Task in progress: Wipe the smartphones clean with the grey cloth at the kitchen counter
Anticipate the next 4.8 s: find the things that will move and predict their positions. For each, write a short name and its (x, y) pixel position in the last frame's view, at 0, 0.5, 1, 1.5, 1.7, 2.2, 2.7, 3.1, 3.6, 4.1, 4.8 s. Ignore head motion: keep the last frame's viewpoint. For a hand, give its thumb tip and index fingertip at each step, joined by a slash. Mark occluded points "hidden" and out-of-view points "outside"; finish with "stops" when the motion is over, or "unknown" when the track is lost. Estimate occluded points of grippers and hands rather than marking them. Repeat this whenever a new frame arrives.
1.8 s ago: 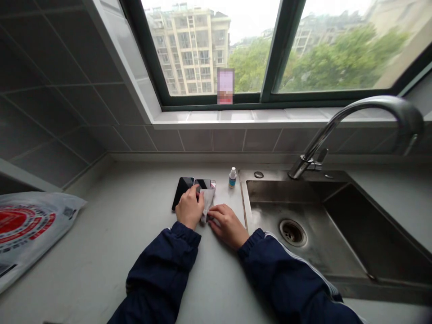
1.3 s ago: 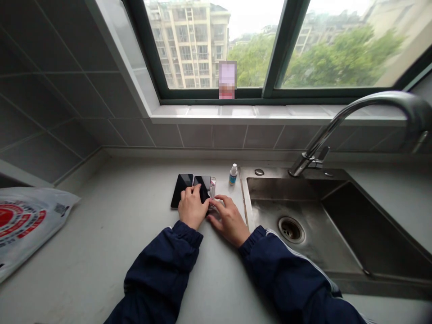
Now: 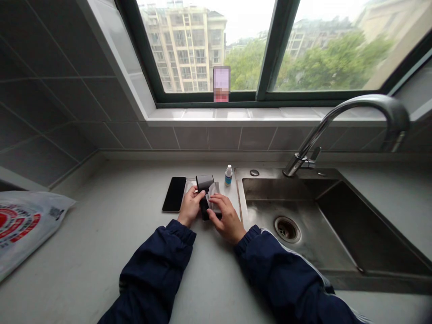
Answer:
black smartphone: (206, 196) (213, 205) (218, 211) (218, 215) (216, 213) (219, 216) (217, 215) (218, 215) stops
grey cloth: (213, 195) (217, 206) (221, 207) (221, 209) (217, 219) (219, 213) (216, 221) (219, 212) (224, 216) stops
left hand: (207, 191)/(205, 190) (208, 196)/(220, 196) (207, 199)/(224, 197) (204, 199)/(222, 198) (204, 197)/(226, 200) (210, 200)/(228, 202) (211, 200)/(228, 206) (213, 204)/(222, 199) (220, 212)/(222, 199) stops
right hand: (210, 211)/(208, 202) (216, 228)/(209, 211) (218, 228)/(211, 210) (216, 231)/(209, 214) (214, 244)/(205, 226) (221, 222)/(214, 208) (214, 238)/(207, 221) (216, 229)/(212, 205) (241, 115)/(236, 112) (228, 104)/(225, 96) (231, 106)/(228, 102)

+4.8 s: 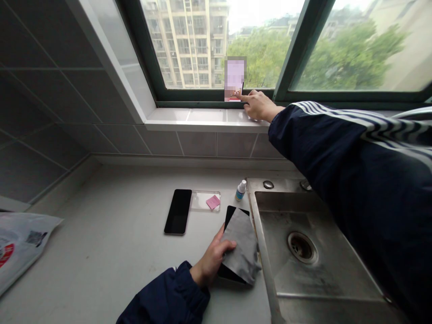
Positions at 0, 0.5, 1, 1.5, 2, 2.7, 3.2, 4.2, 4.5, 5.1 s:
black smartphone: (236, 243) (235, 243) (235, 242) (234, 243) (230, 241) (225, 239) (229, 243) (235, 249) (229, 246) (235, 250)
grey cloth: (240, 245) (240, 244) (240, 244) (240, 245) (234, 239) (230, 250) (232, 256) (236, 244) (232, 262) (236, 265)
left hand: (235, 243)/(235, 223) (235, 243)/(235, 222) (235, 242)/(235, 222) (234, 241)/(234, 221) (217, 225)/(238, 233) (209, 220)/(231, 219) (212, 223)/(230, 219) (215, 227)/(236, 220) (210, 224)/(235, 222) (215, 230)/(236, 222)
right hand: (245, 107)/(241, 101) (246, 104)/(247, 104) (244, 106)/(247, 106) (259, 109)/(257, 94) (225, 271)/(215, 253) (228, 296)/(217, 259) (235, 267)/(223, 255) (232, 264)/(227, 230) (227, 285)/(216, 257) (232, 276)/(220, 257)

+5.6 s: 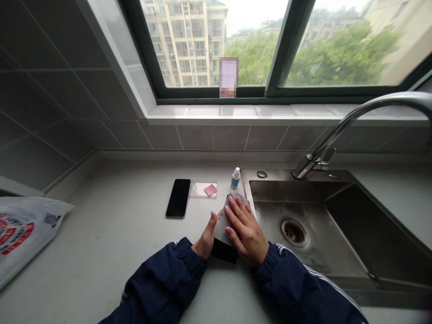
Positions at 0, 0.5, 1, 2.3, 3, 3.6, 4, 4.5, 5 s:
grey cloth: (231, 220) (227, 229) (231, 219) (232, 218) (233, 217) (227, 232) (229, 226) (229, 229) (227, 231)
left hand: (214, 210)/(234, 204) (206, 203)/(229, 202) (215, 208)/(236, 202) (213, 206)/(234, 201) (216, 207)/(235, 203) (210, 202)/(232, 202) (210, 203)/(232, 202) (210, 203)/(232, 201) (206, 202)/(228, 200)
right hand: (229, 229)/(225, 207) (221, 249)/(210, 240) (229, 228)/(228, 204) (230, 226)/(224, 208) (230, 225)/(227, 206) (222, 246)/(212, 229) (225, 238)/(218, 218) (223, 240)/(216, 219) (222, 245)/(213, 227)

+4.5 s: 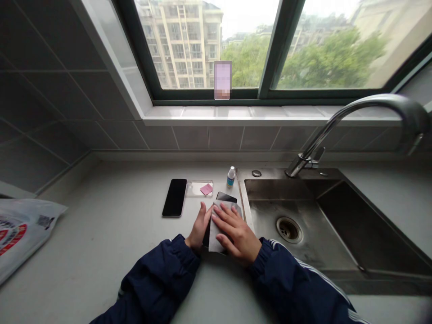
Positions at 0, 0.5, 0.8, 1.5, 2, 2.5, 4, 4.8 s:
black smartphone: (221, 222) (220, 221) (223, 226) (220, 219) (223, 224) (216, 215) stops
grey cloth: (223, 225) (221, 227) (226, 216) (219, 229) (227, 216) (217, 226) (221, 227) (219, 224)
left hand: (205, 201)/(226, 199) (201, 199)/(223, 198) (207, 203)/(228, 200) (202, 200)/(223, 197) (207, 202)/(228, 198) (195, 198)/(216, 198) (199, 199)/(221, 196) (195, 199)/(219, 198)
right hand: (218, 236)/(212, 216) (217, 241)/(208, 223) (224, 224)/(220, 204) (213, 249)/(206, 223) (224, 225)/(222, 202) (212, 275)/(201, 245) (215, 244)/(209, 220) (213, 260)/(202, 243)

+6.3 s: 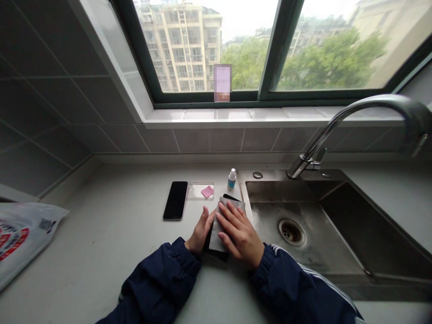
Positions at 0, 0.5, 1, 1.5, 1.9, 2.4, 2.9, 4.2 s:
black smartphone: (223, 228) (222, 226) (222, 221) (219, 221) (220, 222) (217, 218) (217, 222) (218, 223)
grey cloth: (226, 223) (224, 232) (221, 226) (221, 244) (220, 221) (218, 239) (217, 228) (226, 242)
left hand: (207, 204)/(227, 201) (205, 203)/(226, 202) (202, 202)/(223, 200) (200, 203)/(221, 200) stops
right hand: (223, 234)/(216, 214) (218, 242)/(210, 225) (216, 237)/(208, 218) (212, 271)/(206, 238) (211, 237)/(208, 212) (209, 267)/(203, 236) (209, 241)/(206, 218) (222, 272)/(213, 242)

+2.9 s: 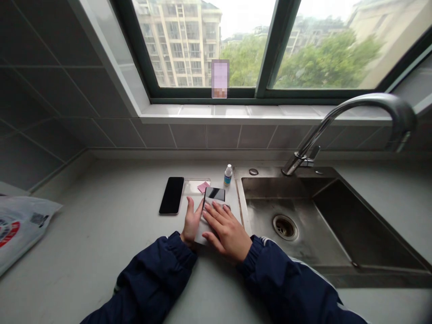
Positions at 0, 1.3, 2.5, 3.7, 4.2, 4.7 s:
grey cloth: (213, 221) (221, 234) (215, 227) (213, 223) (213, 221) (218, 208)
right hand: (205, 234)/(202, 212) (216, 263)/(208, 235) (200, 251)/(200, 224) (209, 241)/(201, 228) (208, 242)/(201, 237) (213, 227)/(210, 207)

